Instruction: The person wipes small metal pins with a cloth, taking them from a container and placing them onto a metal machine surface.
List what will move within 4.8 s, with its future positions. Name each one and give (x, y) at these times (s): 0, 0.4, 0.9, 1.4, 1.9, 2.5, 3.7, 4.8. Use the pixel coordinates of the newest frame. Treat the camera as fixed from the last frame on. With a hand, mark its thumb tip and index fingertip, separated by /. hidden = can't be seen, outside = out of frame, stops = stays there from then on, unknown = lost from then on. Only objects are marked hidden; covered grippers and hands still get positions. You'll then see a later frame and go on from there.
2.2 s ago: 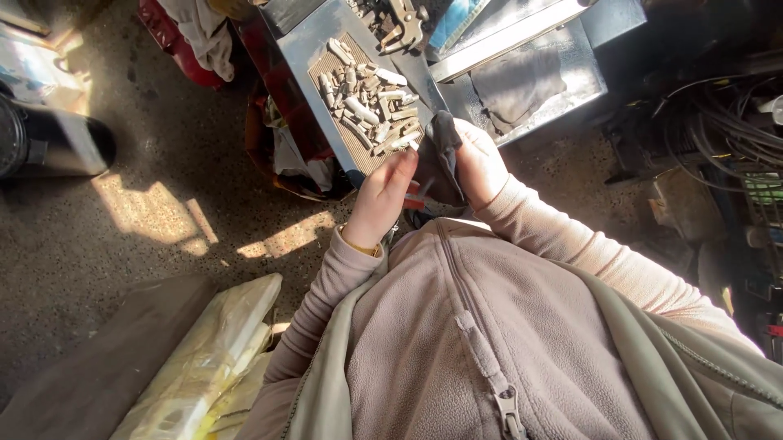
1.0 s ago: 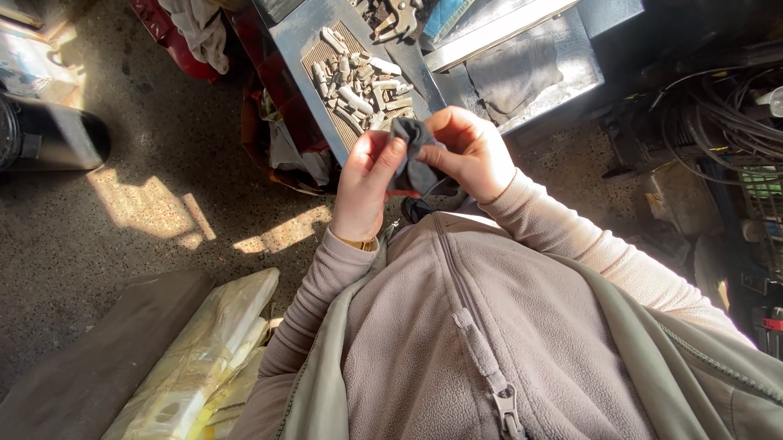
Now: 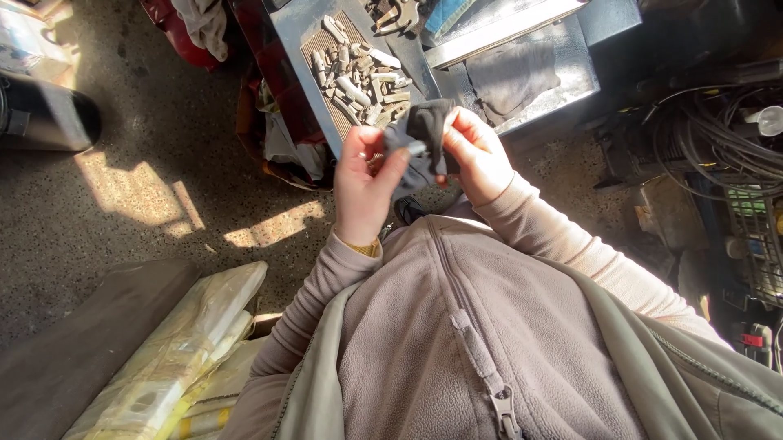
gray cloth: (422, 141) (425, 143) (424, 151) (442, 124) (476, 98) (528, 105) (526, 152) (473, 167)
long silver metal pin: (412, 148) (415, 160) (415, 163) (439, 133) (473, 104) (553, 110) (550, 105) (492, 56)
left hand: (408, 150)/(387, 138) (420, 165)/(401, 152) (414, 174)/(400, 156) (430, 145)/(409, 128) (470, 101)/(452, 89) (529, 115)/(509, 102) (514, 128)/(510, 136) (453, 163)/(449, 154)
right hand: (436, 130)/(434, 135) (432, 134)/(437, 136) (430, 141)/(433, 149) (459, 108)/(451, 115) (506, 95)/(500, 98) (556, 78)/(540, 87) (580, 98)/(567, 99) (505, 53)/(514, 51)

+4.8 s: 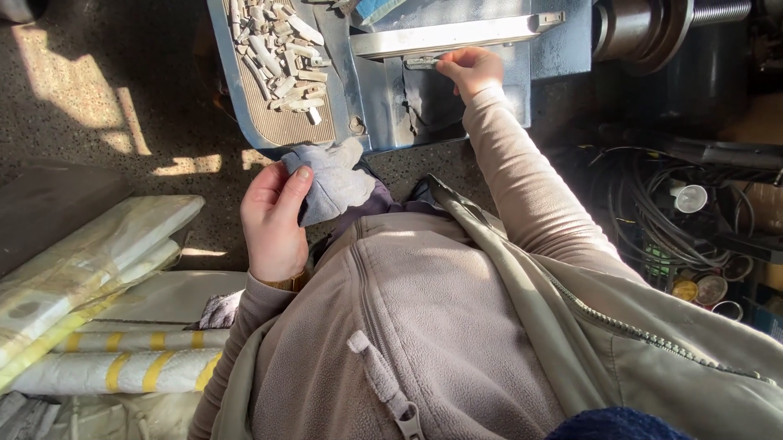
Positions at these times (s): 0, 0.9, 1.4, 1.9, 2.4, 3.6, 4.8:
gray cloth: (328, 180) (268, 214) (258, 211) (274, 187) (271, 180) (286, 156) (356, 159)
left hand: (304, 171)/(307, 160) (224, 208)/(238, 231) (242, 210)/(244, 196) (256, 188)/(257, 168) (249, 184)/(253, 157) (247, 152)/(239, 149) (347, 161)/(325, 153)
right hand: (436, 62)/(443, 64) (354, 106)/(350, 100) (323, 107)/(308, 103) (325, 108)/(322, 97) (328, 102)/(332, 96) (333, 149)/(320, 139) (354, 128)/(359, 133)

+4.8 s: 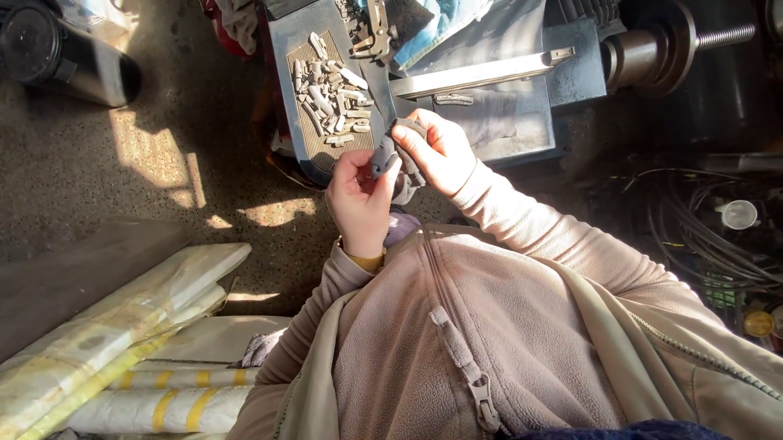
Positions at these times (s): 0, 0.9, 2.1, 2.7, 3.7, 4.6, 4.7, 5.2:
gray cloth: (398, 159) (398, 150) (398, 177) (396, 187) (390, 170) (344, 171) (343, 175) (335, 186)
tarnished metal pin: hidden hidden (406, 154) (424, 161) (421, 120) (475, 102) (460, 100) (448, 99)
left hand: (389, 161)/(371, 154) (388, 164)/(381, 150) (387, 162)/(374, 146) (392, 160)/(388, 150) (365, 165)/(372, 153) (311, 178)/(312, 159) (310, 182)/(312, 162) (302, 193)/(305, 174)
right hand: (395, 132)/(399, 138) (404, 152)/(403, 147) (416, 141)/(410, 137) (411, 170)/(407, 153) (422, 133)/(422, 118) (469, 107)/(471, 98) (464, 104)/(461, 97) (454, 98)/(450, 96)

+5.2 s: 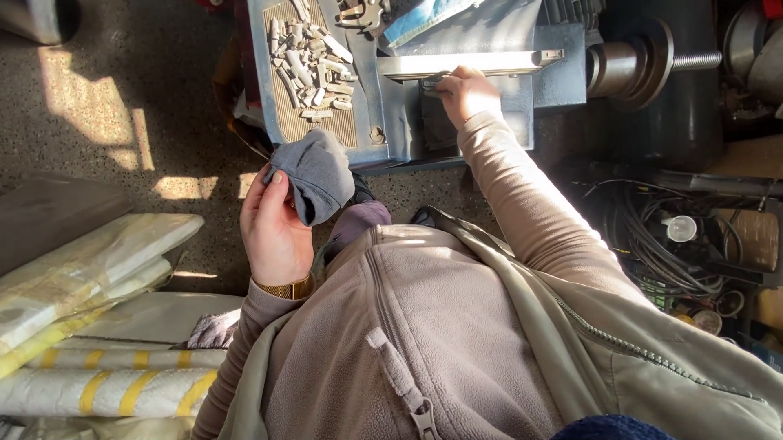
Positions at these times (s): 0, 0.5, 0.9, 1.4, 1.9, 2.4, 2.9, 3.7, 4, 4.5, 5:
gray cloth: (314, 174) (335, 180) (327, 187) (270, 179) (199, 154) (179, 135) (173, 130) (195, 122) (243, 130) (310, 146) (343, 185)
short gray metal pin: hidden hidden hidden hidden hidden hidden hidden (249, 83) (256, 100) (303, 138) (358, 182)
left hand: (277, 178)/(282, 157) (305, 168)/(305, 156) (302, 169)/(303, 162) (239, 161)/(248, 157) (172, 133)/(183, 130) (153, 110)/(165, 108) (134, 106)/(147, 104) (156, 106)/(175, 102) (222, 120)/(223, 96) (283, 135)/(274, 111) (310, 174)/(304, 156)
right hand: (442, 91)/(438, 87) (436, 95)/(433, 82) (402, 122)/(398, 113) (332, 102)/(330, 94) (293, 81)/(298, 70) (292, 104)/(301, 95) (290, 108)/(298, 101) (254, 93)/(271, 78) (267, 112)/(276, 102) (338, 113)/(324, 117) (383, 188)/(373, 177)

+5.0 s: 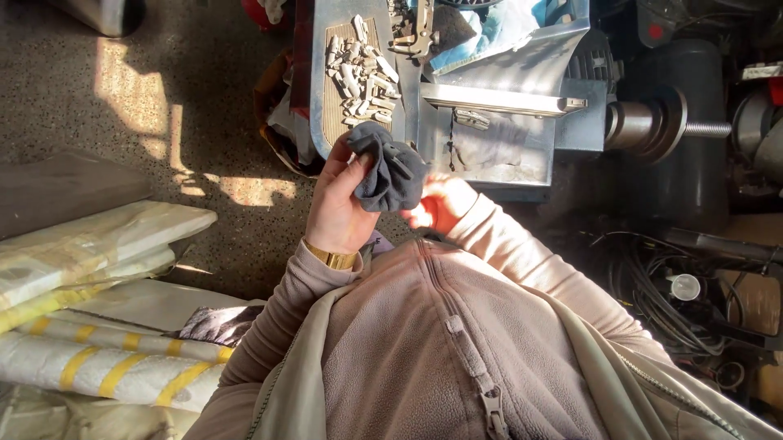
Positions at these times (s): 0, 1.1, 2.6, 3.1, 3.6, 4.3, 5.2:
gray cloth: (389, 169) (425, 181) (434, 186) (459, 166) (440, 169) (453, 163) (455, 167)
left hand: (362, 154)/(360, 136) (406, 176)/(394, 167) (422, 187)/(412, 173) (454, 189)/(455, 180) (428, 185)/(421, 170) (429, 173)/(425, 163) (443, 171)/(435, 161)
right hand: (414, 188)/(406, 178) (425, 160)/(441, 162) (433, 169)/(438, 174) (447, 167)/(446, 162) (446, 170)/(452, 166) (450, 163)/(458, 164) (464, 170)/(474, 164)

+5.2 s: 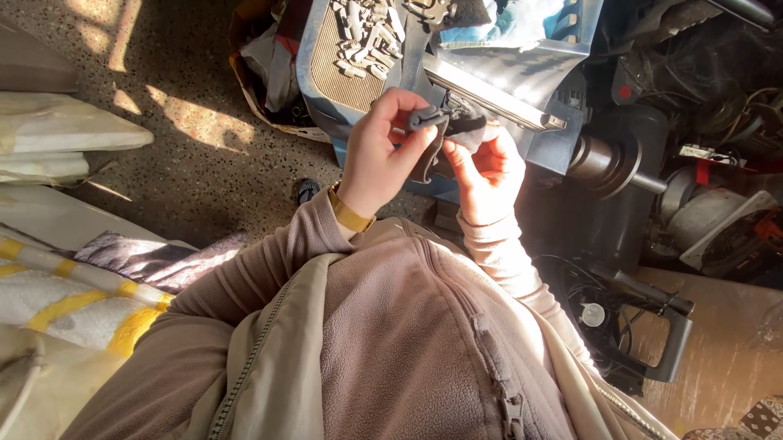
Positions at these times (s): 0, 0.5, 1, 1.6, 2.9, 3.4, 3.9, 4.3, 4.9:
gray cloth: (443, 132) (490, 141) (483, 129) (426, 130) (418, 151) (413, 148) (420, 150) (410, 134) (378, 127)
short gray metal pin: hidden hidden hidden (453, 121) (448, 146) (439, 133) (442, 134) (504, 114) (455, 111)
left hand: (432, 131)/(428, 116) (461, 152)/(461, 138) (468, 124)/(463, 107) (419, 109)/(418, 106) (420, 131)/(416, 127) (413, 131)/(410, 124) (418, 136)/(418, 126) (394, 124)/(399, 116) (359, 116)/(362, 107)
right hand: (450, 140)/(461, 136) (480, 134)/(488, 138) (488, 133)/(498, 128) (505, 120)/(515, 100) (472, 130)/(466, 127) (438, 135)/(441, 130) (443, 137)/(451, 133) (507, 122)/(512, 123) (456, 115)/(461, 110)

